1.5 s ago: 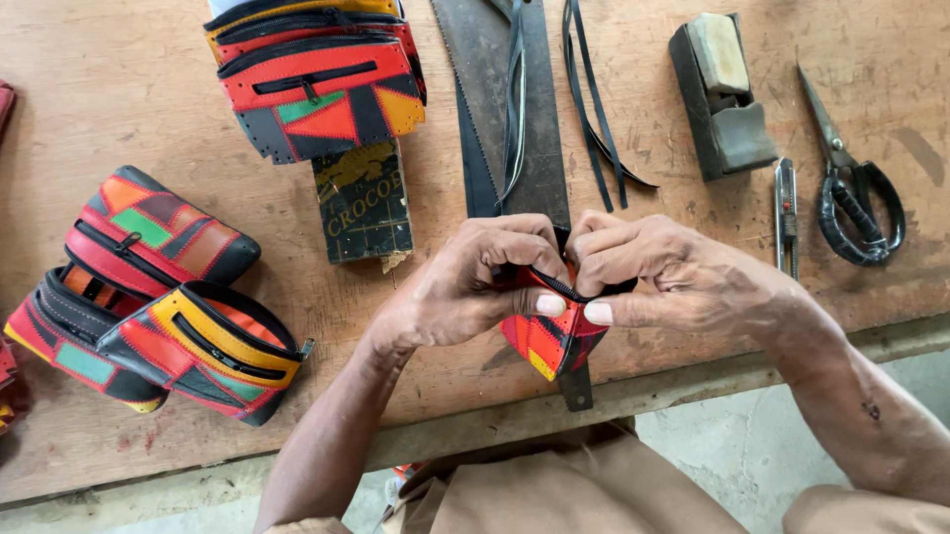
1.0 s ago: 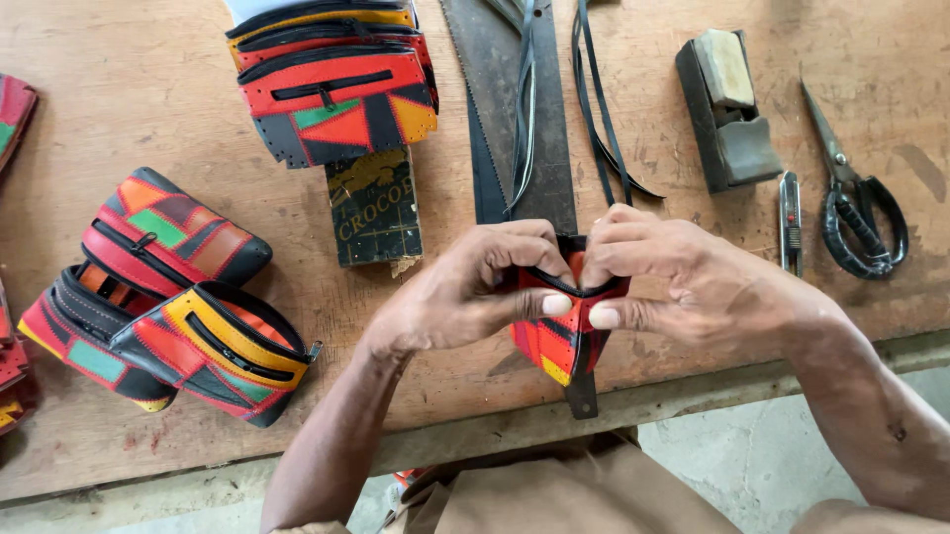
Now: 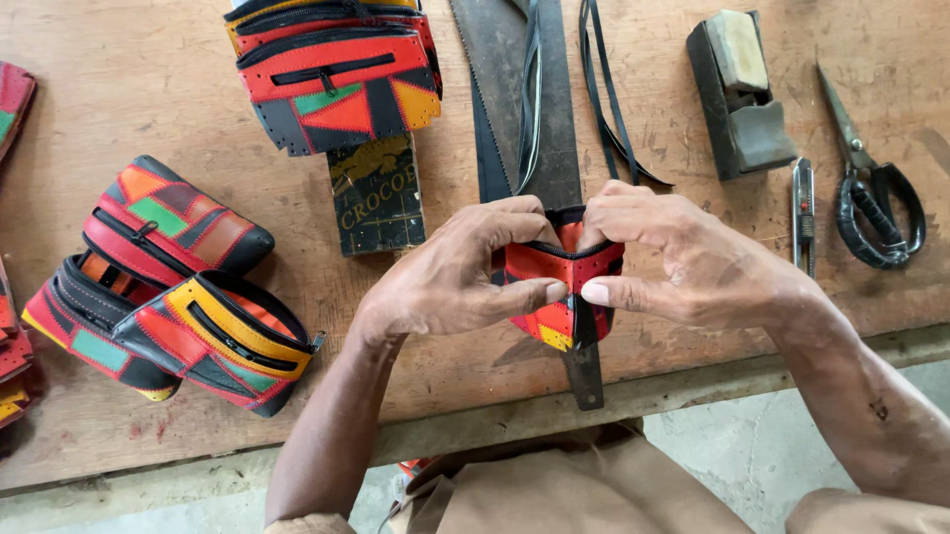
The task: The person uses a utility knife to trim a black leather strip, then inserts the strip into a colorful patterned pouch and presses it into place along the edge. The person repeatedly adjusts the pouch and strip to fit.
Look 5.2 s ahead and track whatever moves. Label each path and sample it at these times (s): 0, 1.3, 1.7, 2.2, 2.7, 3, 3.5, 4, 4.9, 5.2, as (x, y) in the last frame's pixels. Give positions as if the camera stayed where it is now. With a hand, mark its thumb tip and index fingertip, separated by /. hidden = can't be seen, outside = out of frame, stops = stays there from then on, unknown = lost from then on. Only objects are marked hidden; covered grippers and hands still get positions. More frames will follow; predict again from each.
colorful patchwork leather pouch: (563, 285) (557, 232) (560, 230) (589, 267) (591, 264) (594, 253) (590, 267) (596, 281) (589, 306) (586, 305)
left hand: (553, 296)/(556, 258) (556, 252)/(567, 242) (560, 261)/(565, 246) (558, 314)/(554, 277) (586, 284)/(600, 241) (594, 270)/(580, 245) (581, 262)/(589, 241) (585, 266)/(594, 260) (575, 311)/(575, 302) (575, 306)/(569, 298)
right hand: (591, 299)/(591, 270) (600, 258)/(596, 226) (579, 234)/(596, 224) (617, 292)/(617, 262) (610, 283)/(608, 258) (616, 268)/(614, 248) (607, 279)/(611, 260) (612, 295)/(611, 273) (610, 310)/(615, 308) (606, 309)/(614, 304)

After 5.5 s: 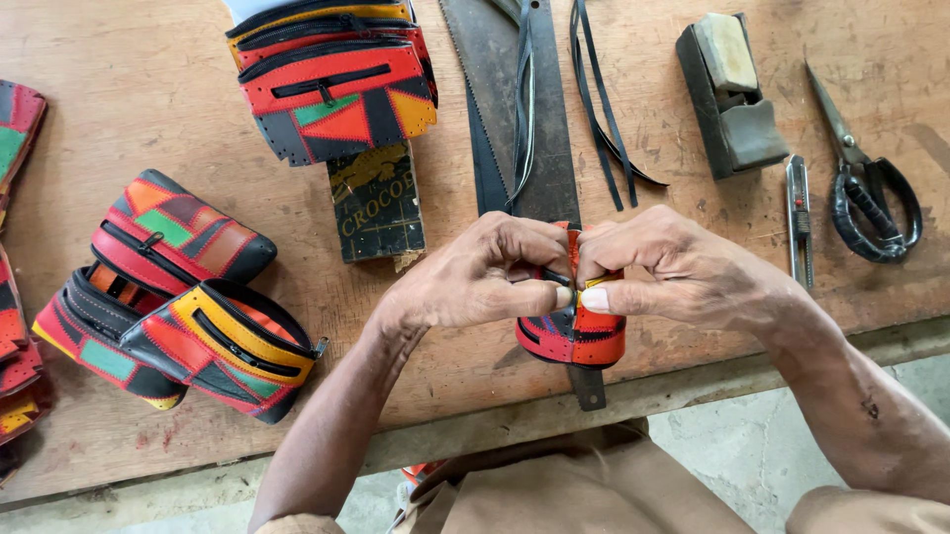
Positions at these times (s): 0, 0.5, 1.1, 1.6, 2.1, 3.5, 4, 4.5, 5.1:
colorful patchwork leather pouch: (572, 303) (563, 299) (567, 297) (565, 299) (569, 295) (582, 299) (592, 300) (577, 321) (569, 319)
left hand: (555, 306)/(567, 292) (558, 289)/(553, 286) (554, 295)/(557, 280) (564, 298)/(560, 280) (558, 292)/(564, 265) (576, 284)/(568, 276) (594, 305)/(580, 304) (577, 415)/(581, 347) (560, 268)/(566, 239)
right hand: (588, 312)/(591, 298) (593, 307)/(582, 292) (581, 303)/(582, 290) (589, 304)/(588, 296) (587, 295)/(598, 286) (597, 296)/(606, 280) (608, 325)/(610, 290) (634, 288)/(622, 239) (601, 279)/(583, 245)

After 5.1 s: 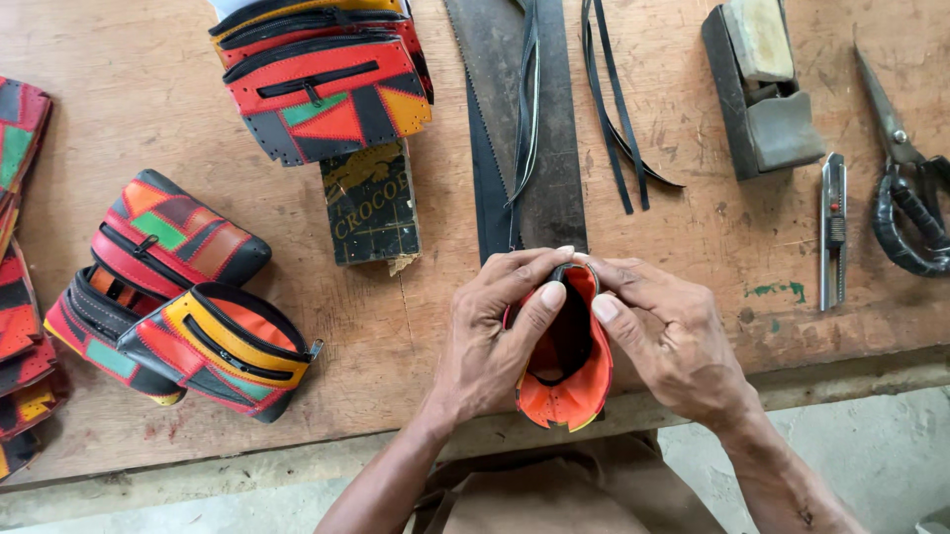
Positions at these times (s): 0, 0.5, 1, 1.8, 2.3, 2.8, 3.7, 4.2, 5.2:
left hand: (554, 290)/(565, 256) (565, 284)/(565, 244) (566, 288)/(564, 245) (563, 286)/(568, 241) (556, 287)/(569, 239) (554, 283)/(564, 233) (560, 293)/(569, 237) (552, 301)/(560, 238) (555, 299)/(561, 242)
right hand: (600, 303)/(584, 261) (578, 297)/(580, 252) (578, 298)/(579, 254) (585, 271)/(582, 262) (582, 269)/(582, 253) (583, 285)/(583, 251) (579, 289)/(578, 260) (587, 312)/(591, 267) (584, 320)/(579, 273)

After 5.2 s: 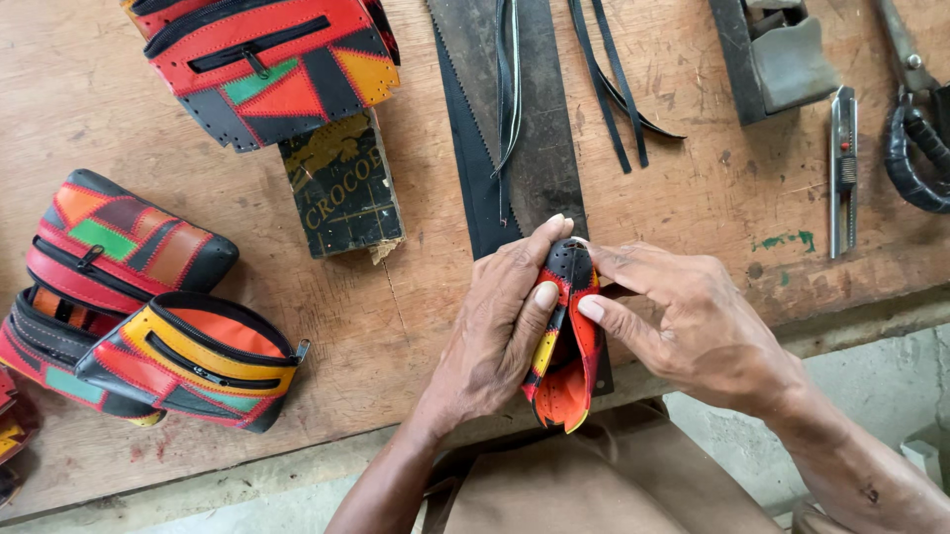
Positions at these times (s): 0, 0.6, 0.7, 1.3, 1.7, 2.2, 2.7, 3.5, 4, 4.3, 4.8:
colorful patchwork leather pouch: (564, 335) (566, 335) (568, 336) (568, 338) (567, 327) (542, 258) (550, 262) (558, 268) stops
left hand: (554, 287)/(557, 221) (558, 292)/(556, 218) (560, 295)/(555, 219) (563, 292)/(558, 216) (535, 290)/(515, 248) (560, 329)/(519, 326) (558, 317)/(547, 240) (550, 308)/(515, 199) (556, 298)/(508, 199) stops
right hand: (587, 308)/(579, 253) (583, 305)/(590, 261) (580, 302)/(587, 260) (593, 294)/(580, 254) (630, 277)/(614, 235) (583, 302)/(606, 261) (579, 298)/(613, 279) (574, 305)/(612, 286) (574, 303)/(612, 282) (571, 304)/(606, 282) (578, 284)/(604, 281)

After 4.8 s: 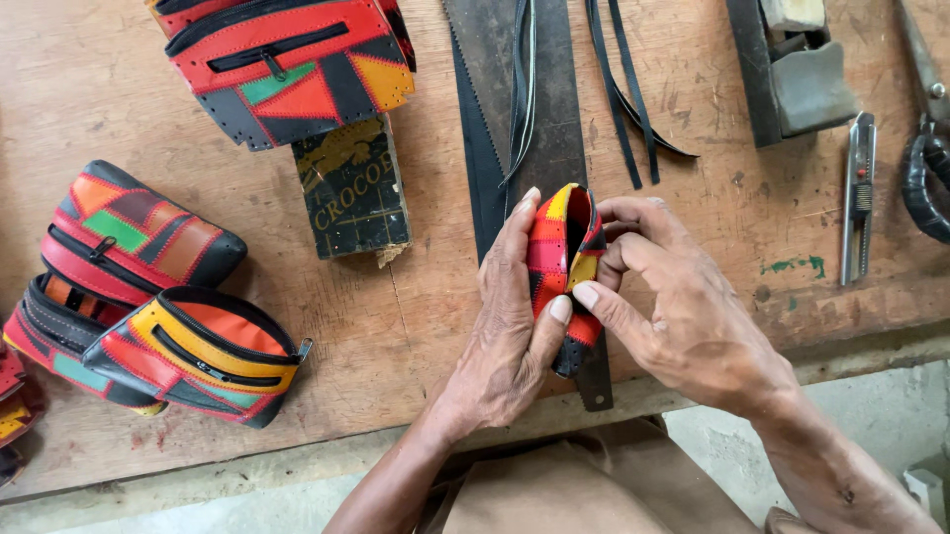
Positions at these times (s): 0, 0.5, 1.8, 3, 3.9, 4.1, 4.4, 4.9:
colorful patchwork leather pouch: (566, 277) (567, 281) (576, 283) (578, 305) (573, 312) stops
left hand: (563, 301)/(525, 201) (572, 294)/(529, 198) (572, 284)/(540, 189) (571, 293)/(549, 203) (566, 284)/(558, 206) (564, 283)/(562, 210) (566, 278)/(547, 194) (564, 268)/(565, 203)
right hand: (584, 291)/(610, 290) (580, 295)/(608, 289) (593, 274)/(608, 265) (588, 275)/(607, 264) (587, 264)/(601, 261) (584, 267)/(599, 258) (585, 262)/(606, 254) (588, 262)/(589, 217)

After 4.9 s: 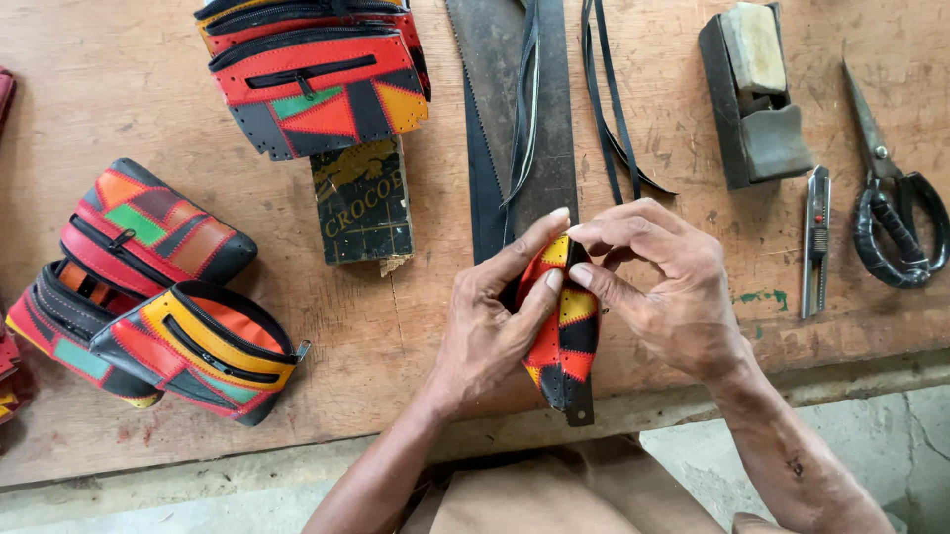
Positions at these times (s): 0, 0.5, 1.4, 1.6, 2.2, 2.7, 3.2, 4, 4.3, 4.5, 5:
colorful patchwork leather pouch: (561, 320) (561, 320) (558, 328) (557, 330) (560, 332) (564, 327) (570, 327) (561, 335) (559, 335) (557, 336) (557, 264)
left hand: (556, 276)/(559, 219) (556, 265)/(556, 222) (556, 267)/(562, 249) (558, 265)/(563, 249) (557, 273)/(569, 250) (553, 280)/(542, 203) (575, 318)/(569, 223) (557, 350)/(546, 236) (559, 364)/(551, 236) (578, 362)/(564, 251) (569, 333)/(530, 258)
right hand: (577, 272)/(579, 232) (581, 266)/(581, 234) (583, 268)/(585, 242) (586, 263)/(584, 243) (591, 256)/(591, 246) (606, 289)/(611, 269) (578, 286)/(596, 275) (579, 328)/(598, 312) (582, 330)/(597, 315) (590, 332)/(601, 309) (595, 314)/(600, 279)

